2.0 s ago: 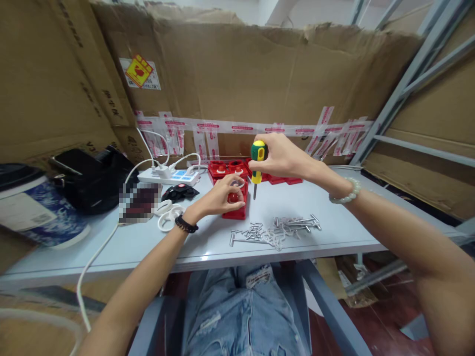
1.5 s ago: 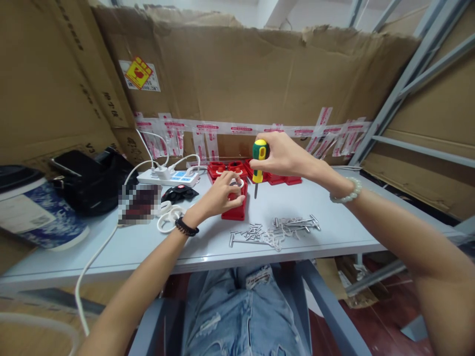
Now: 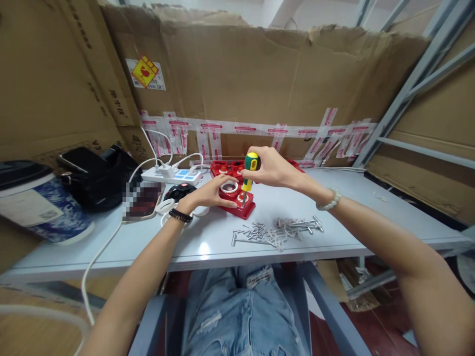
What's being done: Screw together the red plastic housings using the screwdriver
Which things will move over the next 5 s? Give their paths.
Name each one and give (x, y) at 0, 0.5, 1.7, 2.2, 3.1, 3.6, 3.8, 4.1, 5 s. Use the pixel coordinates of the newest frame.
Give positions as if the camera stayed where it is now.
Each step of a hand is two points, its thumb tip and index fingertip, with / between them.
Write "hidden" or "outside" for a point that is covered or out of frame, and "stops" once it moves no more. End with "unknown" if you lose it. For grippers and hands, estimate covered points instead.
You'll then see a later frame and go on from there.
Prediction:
green and yellow screwdriver: (249, 176) (250, 179) (256, 174) stops
left hand: (237, 206)/(239, 184) (238, 206)/(238, 184) (246, 201)/(234, 185) stops
right hand: (244, 173)/(254, 168) (241, 173)/(254, 172) (251, 158)/(261, 161) (255, 172)/(269, 171) (254, 167)/(258, 162) (254, 170)/(250, 164) (253, 164)/(255, 155) (252, 172)/(241, 164) (255, 171)/(248, 159)

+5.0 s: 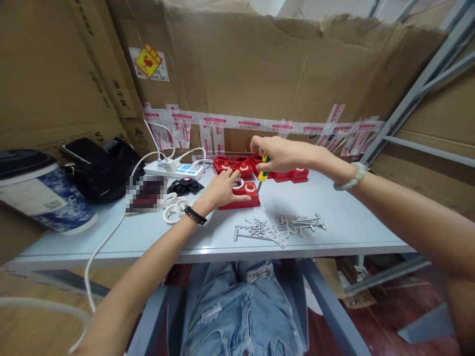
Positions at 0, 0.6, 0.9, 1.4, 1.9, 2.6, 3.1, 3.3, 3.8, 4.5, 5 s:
green and yellow screwdriver: (263, 170) (263, 169) (263, 168) (262, 168) (264, 168) (263, 168) (288, 179) (283, 199) (277, 199) (289, 215) (288, 190)
red plastic housing cover: (242, 190) (242, 190) (242, 190) (242, 189) (242, 190) (243, 190) (242, 190) (241, 190) (241, 190) (241, 190) (238, 170)
white plastic ring: (237, 183) (238, 183) (238, 183) (238, 182) (237, 183) (238, 183) (237, 183) (237, 183) (237, 183) (236, 183) (228, 167)
left hand: (251, 198)/(240, 179) (250, 197)/(240, 179) (250, 197)/(240, 179) (250, 197)/(240, 178) (249, 197)/(240, 178) (250, 197)/(240, 178) (250, 196)/(239, 180) (250, 196)/(239, 181) (249, 196)/(240, 180) (249, 193)/(239, 182) (244, 180)/(233, 161)
right hand: (260, 167)/(253, 154) (260, 163)/(252, 147) (258, 161)/(253, 147) (257, 164)/(255, 150) (261, 160)/(259, 155) (262, 161)/(259, 154) (260, 164)/(262, 164) (255, 191)/(263, 190) (256, 195)/(259, 190) (267, 208)/(270, 207) (257, 172)/(265, 178)

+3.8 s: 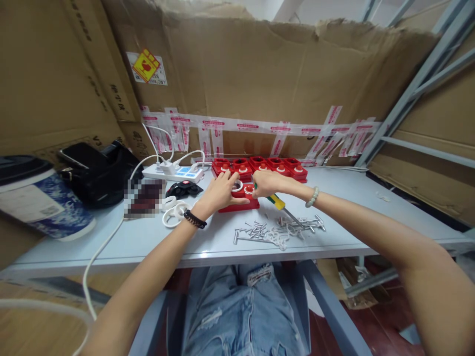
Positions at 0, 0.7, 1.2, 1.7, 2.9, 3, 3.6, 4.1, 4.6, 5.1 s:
green and yellow screwdriver: (277, 201) (289, 217) (287, 192) (288, 177) (287, 183) (286, 185) (284, 193) (278, 179) (277, 176) (274, 178)
red plastic housing cover: (240, 192) (240, 192) (237, 172) (257, 159) (256, 168) (254, 169) (249, 177) (254, 161) (252, 156) (247, 158)
white plastic ring: (236, 185) (235, 185) (227, 169) (251, 145) (249, 161) (246, 162) (238, 174) (239, 164) (240, 161) (236, 164)
black square plastic insert: hidden hidden (235, 192) (235, 189) hidden hidden (190, 189) stops
left hand: (249, 198)/(239, 182) (248, 195)/(238, 184) (243, 182)/(232, 163) (240, 183)/(235, 163) (212, 194)/(210, 185) (213, 197)/(212, 186) (246, 179)/(241, 167) (243, 155)/(238, 157) (242, 163)/(230, 151) (233, 158)/(233, 158)
right hand: (255, 197)/(259, 192) (267, 210)/(270, 209) (256, 175)/(264, 180) (271, 150)/(276, 160) (269, 159)/(274, 168) (268, 161)/(273, 170) (260, 168)/(268, 179) (259, 170)/(265, 178) (261, 167)/(269, 174) (258, 170)/(265, 176)

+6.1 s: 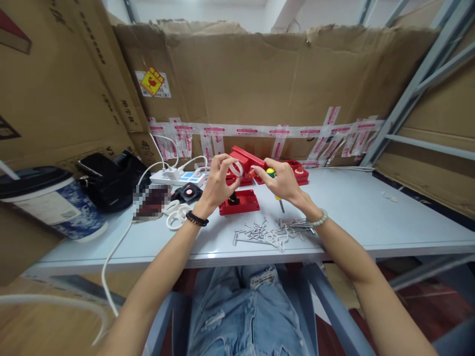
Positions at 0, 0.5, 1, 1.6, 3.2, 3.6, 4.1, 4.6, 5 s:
green and yellow screwdriver: (274, 183) (276, 184) (276, 185) (288, 188) (287, 204) stops
red plastic housing cover: (247, 164) (251, 162) (248, 165) (246, 173) (244, 186) (260, 166) (257, 167) (262, 169) (256, 170)
white plastic ring: (236, 168) (222, 169) (208, 200) hidden hidden (205, 199) (205, 199) hidden hidden
white plastic ring: hidden hidden hidden hidden hidden hidden (175, 218) (224, 183) (242, 169)
left hand: (240, 176)/(237, 162) (223, 170)/(218, 166) (213, 192)/(210, 190) (240, 188)/(235, 154) (241, 197)/(240, 175) (209, 204)/(205, 187) (190, 224)/(184, 205) (228, 190)/(231, 171) (242, 170)/(244, 159)
right hand: (254, 168)/(260, 175) (259, 165)/(263, 172) (257, 168)/(265, 176) (263, 165)/(269, 174) (255, 166)/(242, 180) (267, 163)/(256, 160) (264, 165)/(259, 160) (268, 179)/(263, 169) (260, 181)/(255, 173)

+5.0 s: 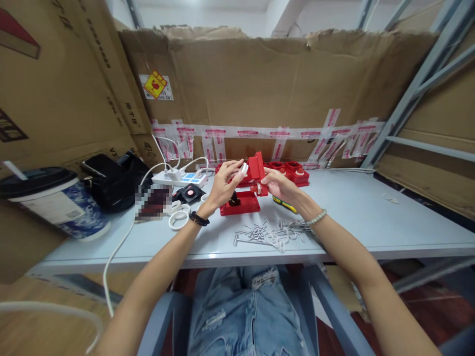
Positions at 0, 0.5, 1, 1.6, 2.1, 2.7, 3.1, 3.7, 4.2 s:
left hand: (243, 172)/(245, 161) (243, 176)/(242, 165) (244, 180)/(243, 165) (244, 178)/(242, 165) (244, 178)/(242, 165) (244, 184)/(247, 163) (244, 180)/(245, 165) (246, 181)/(243, 165) (244, 178)/(241, 175)
right hand: (260, 182)/(255, 175) (252, 193)/(254, 168) (252, 194)/(254, 164) (251, 194)/(254, 163) (250, 194)/(253, 161) (252, 190)/(250, 164) (254, 186)/(249, 169) (254, 175)/(252, 178) (252, 177)/(250, 179)

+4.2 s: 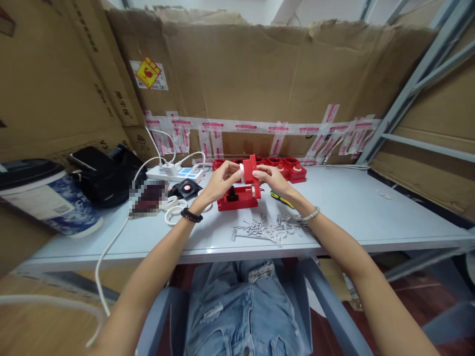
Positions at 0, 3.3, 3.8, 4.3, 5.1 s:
red plastic housing cover: (252, 175) (261, 174) (291, 175) (293, 182) (295, 191)
white plastic ring: (242, 173) (248, 168) (280, 171) hidden hidden
left hand: (243, 172)/(240, 169) (246, 180)/(245, 160) (237, 198)/(238, 179) (196, 182)/(193, 177) (242, 186)/(235, 188)
right hand: (252, 172)/(250, 173) (262, 160)/(257, 172) (279, 172)/(279, 173) unknown

